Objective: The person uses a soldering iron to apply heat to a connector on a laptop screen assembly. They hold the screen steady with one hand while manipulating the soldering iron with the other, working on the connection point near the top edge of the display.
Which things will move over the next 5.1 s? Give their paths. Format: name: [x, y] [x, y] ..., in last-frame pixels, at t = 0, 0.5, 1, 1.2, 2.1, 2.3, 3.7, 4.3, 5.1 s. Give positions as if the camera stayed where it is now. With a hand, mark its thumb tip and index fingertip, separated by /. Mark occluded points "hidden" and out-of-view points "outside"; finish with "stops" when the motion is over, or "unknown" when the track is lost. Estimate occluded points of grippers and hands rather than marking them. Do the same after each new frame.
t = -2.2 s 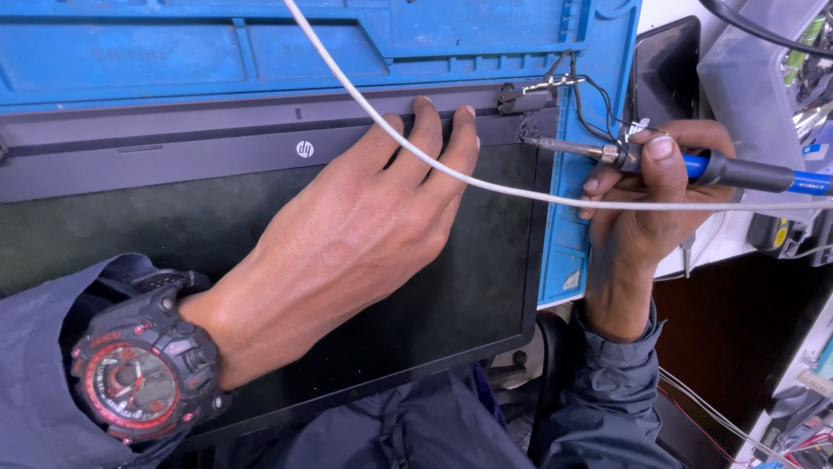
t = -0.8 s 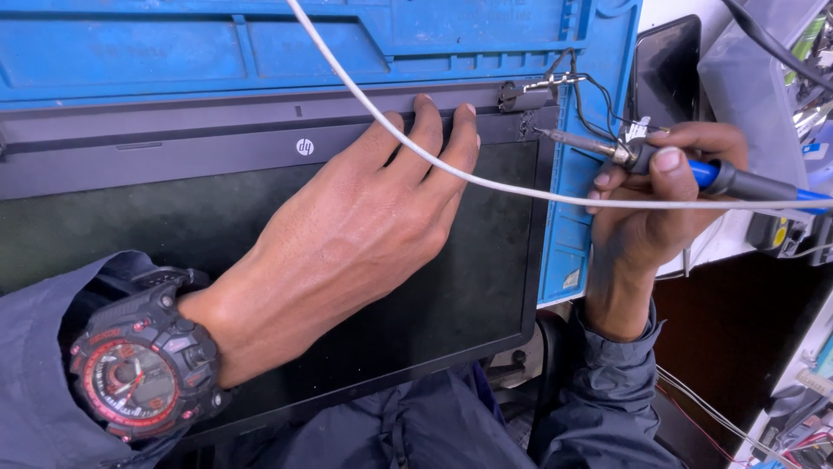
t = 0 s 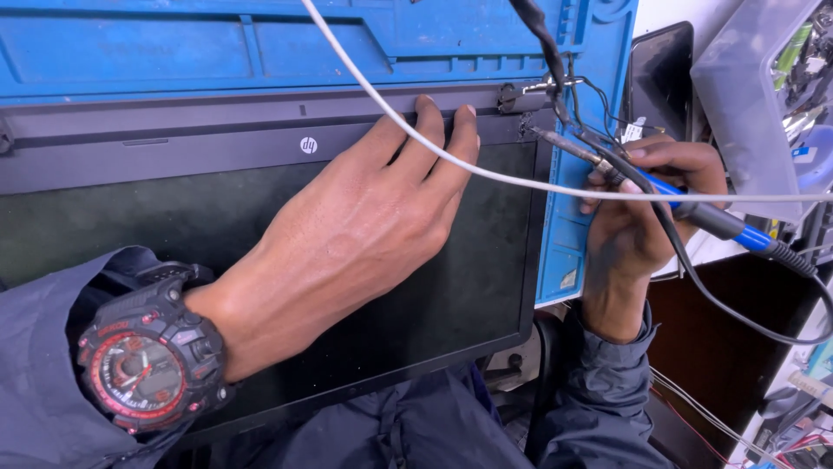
blue and black soldering iron: [664, 193] [655, 229] [629, 224] [622, 225] [566, 251] [562, 253] [642, 218] [641, 217] [644, 212]
left hand: [424, 193]/[438, 152] [417, 194]/[435, 154] [415, 198]/[436, 157] [418, 196]/[438, 151] [421, 193]/[460, 124] [421, 195]/[449, 140] [422, 188]/[437, 146] stops
right hand: [626, 179]/[642, 164] [626, 213]/[644, 204] [598, 213]/[618, 192] [593, 214]/[612, 199] [549, 226]/[559, 225] [545, 227]/[551, 226] [619, 199]/[621, 187] [619, 201]/[623, 190] [607, 194]/[620, 181]

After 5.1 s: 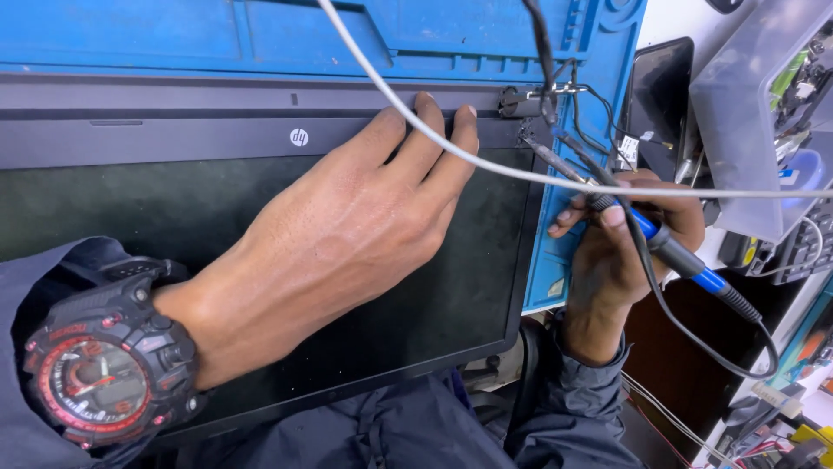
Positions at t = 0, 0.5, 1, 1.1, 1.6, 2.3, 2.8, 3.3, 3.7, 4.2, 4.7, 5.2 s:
right hand: [610, 207]/[622, 194] [604, 206]/[616, 191] [609, 212]/[622, 197] [603, 206]/[616, 198] [612, 204]/[618, 198] [606, 208]/[613, 199] [606, 205]/[610, 196] [610, 204]/[627, 200] [613, 205]/[625, 204] [614, 208]/[629, 203] [612, 212]/[631, 207] [614, 214]/[632, 214]

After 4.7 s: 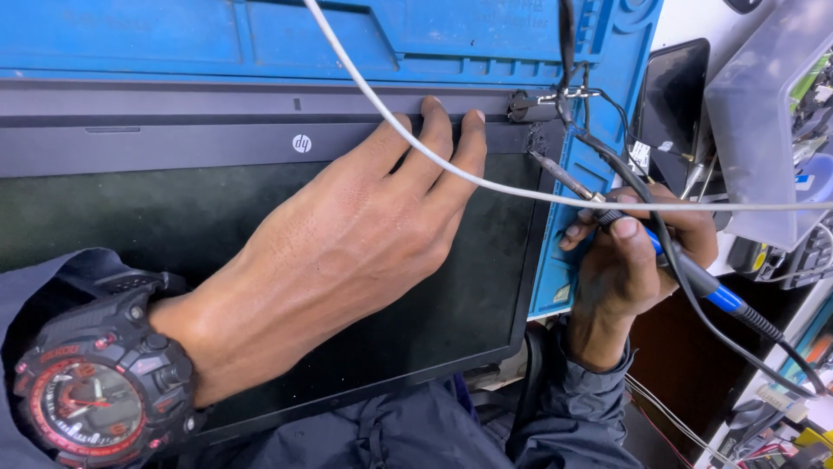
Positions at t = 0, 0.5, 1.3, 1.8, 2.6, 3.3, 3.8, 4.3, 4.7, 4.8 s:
left hand: [425, 204]/[436, 163] [426, 205]/[443, 161] [427, 201]/[444, 157] [428, 201]/[442, 161] [427, 200]/[443, 155] [428, 199]/[439, 157] [425, 199]/[444, 151] [427, 198]/[443, 155] [430, 197]/[446, 152] [432, 200]/[449, 150]
right hand: [624, 219]/[643, 213] [626, 222]/[644, 221] [627, 216]/[637, 208] [622, 209]/[629, 197] [615, 212]/[627, 209] [620, 212]/[632, 209] [618, 212]/[630, 207] [618, 215]/[624, 209] [624, 204]/[636, 199] [630, 207]/[634, 202]

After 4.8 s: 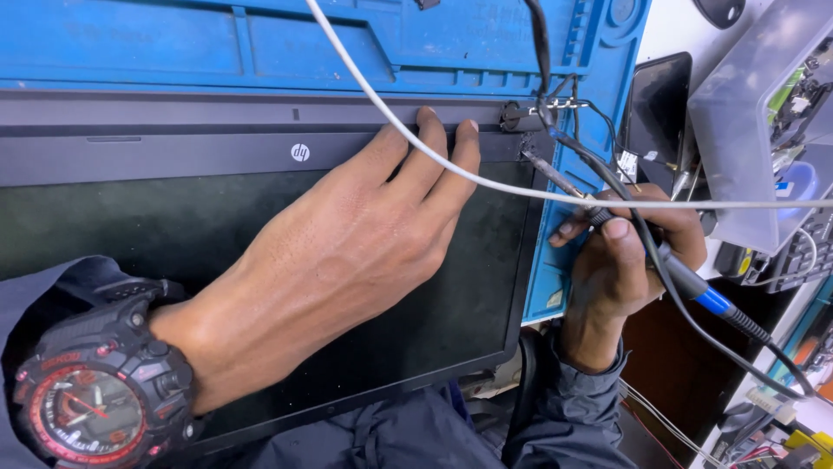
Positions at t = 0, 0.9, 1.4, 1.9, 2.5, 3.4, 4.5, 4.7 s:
blue and black soldering iron: [649, 242] [640, 243] [654, 244] [653, 245] [658, 253] [669, 207] [667, 213] [665, 213]
right hand: [617, 218]/[621, 213] [608, 218]/[629, 218] [617, 220]/[621, 211] [619, 224]/[618, 215] [626, 228]/[632, 223] [628, 188]/[636, 186] stops

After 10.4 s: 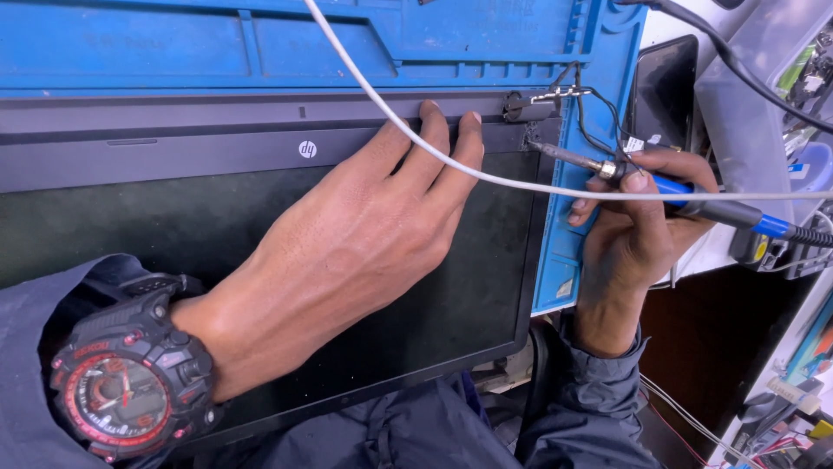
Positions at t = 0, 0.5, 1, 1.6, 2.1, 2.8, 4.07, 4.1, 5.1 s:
blue and black soldering iron: [670, 190] [667, 190] [671, 187] [672, 189] [669, 198] [669, 194] [676, 199] [675, 201] [701, 203]
left hand: [429, 201]/[448, 155] [433, 202]/[444, 155] [428, 203]/[447, 157] [429, 201]/[445, 156] [427, 203]/[443, 159] [426, 204]/[442, 161] [430, 204]/[447, 159] [431, 205]/[447, 160] [485, 183]/[493, 181]
right hand: [630, 174]/[639, 164] [628, 172]/[638, 167] [635, 164]/[640, 160] [635, 169]/[637, 162] [631, 182]/[641, 174] [632, 174]/[640, 167] [644, 178]/[643, 170] [645, 179]/[644, 171] [674, 174]/[665, 168]

